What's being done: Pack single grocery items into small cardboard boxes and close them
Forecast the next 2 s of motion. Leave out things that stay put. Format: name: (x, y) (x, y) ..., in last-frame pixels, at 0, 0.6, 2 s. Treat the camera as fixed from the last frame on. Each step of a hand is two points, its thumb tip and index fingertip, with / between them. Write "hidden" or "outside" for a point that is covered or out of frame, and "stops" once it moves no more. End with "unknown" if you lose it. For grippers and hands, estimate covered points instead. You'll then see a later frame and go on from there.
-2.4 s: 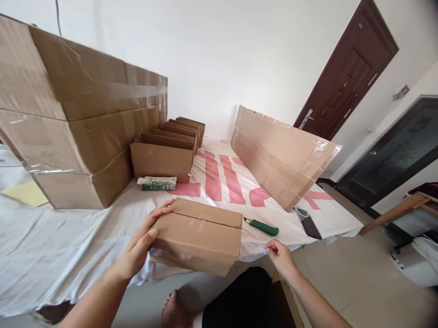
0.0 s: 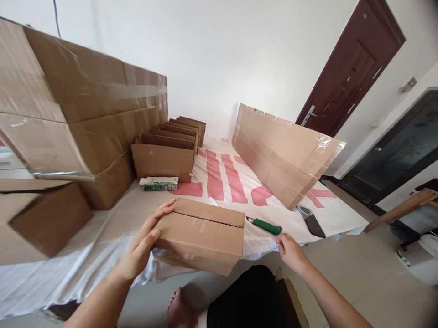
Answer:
left hand: (158, 227)/(173, 210) (160, 227)/(165, 215) (161, 249)/(159, 251)
right hand: (280, 245)/(277, 246) (267, 248)/(264, 244) (263, 213)/(255, 216)

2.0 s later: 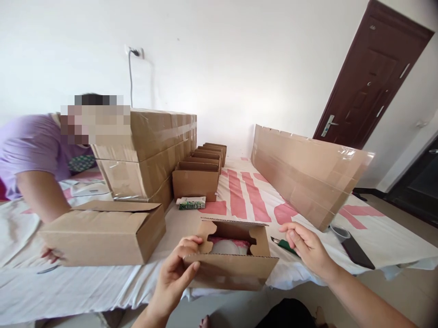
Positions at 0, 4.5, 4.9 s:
small open-top cardboard box: (231, 255) (215, 213) (217, 210)
pink wet wipes pack: (230, 247) (270, 190) (263, 177)
left hand: (197, 263)/(196, 264) (194, 217)/(196, 205) (247, 164)/(245, 166)
right hand: (287, 231)/(280, 235) (286, 187)/(280, 193) (279, 176)/(269, 179)

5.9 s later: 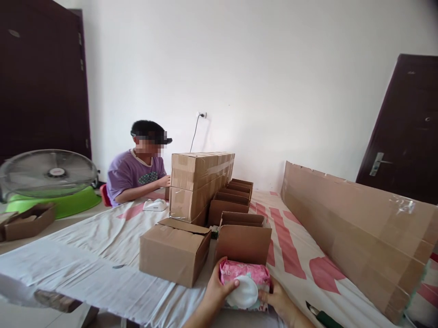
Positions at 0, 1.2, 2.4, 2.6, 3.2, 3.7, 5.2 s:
pink wet wipes pack: (244, 284) (234, 259) (233, 250) (232, 249) (232, 243) (234, 244) (234, 240)
left hand: (236, 281)/(228, 259) (231, 276)/(233, 274) (231, 266)/(241, 249) (234, 263)/(240, 246) (235, 255)/(239, 241) (234, 268)/(238, 246) (215, 230)/(211, 226)
right hand: (260, 292)/(254, 279) (238, 277)/(250, 252) (245, 265)/(252, 253) (247, 266)/(252, 252) (247, 268)/(248, 259) (248, 266)/(251, 253) (266, 253)/(261, 256)

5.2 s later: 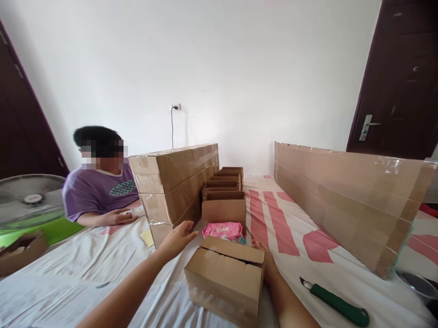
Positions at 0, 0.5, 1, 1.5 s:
small open-top cardboard box: (224, 210) (225, 209) (219, 207) (215, 209)
left hand: (197, 228)/(195, 224) (220, 209)/(219, 203) (212, 213)/(221, 207) (209, 230)/(207, 227)

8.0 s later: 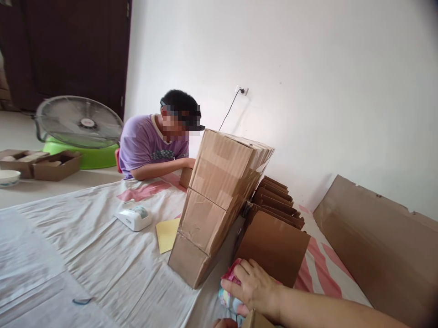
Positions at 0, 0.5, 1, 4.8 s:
small cardboard box with folded flaps: (259, 321) (259, 321) (259, 321) outside
pink wet wipes pack: (236, 288) (246, 269) (252, 268) (252, 268)
right hand: (233, 319)/(221, 282) (236, 278)/(234, 253) (276, 287)/(264, 274) unknown

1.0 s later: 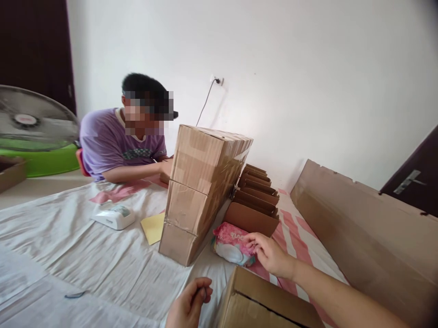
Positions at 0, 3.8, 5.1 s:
small cardboard box with folded flaps: (267, 303) outside outside
left hand: (208, 287)/(208, 284) (254, 309)/(244, 284) outside/(264, 304)
right hand: (254, 250)/(244, 243) outside outside

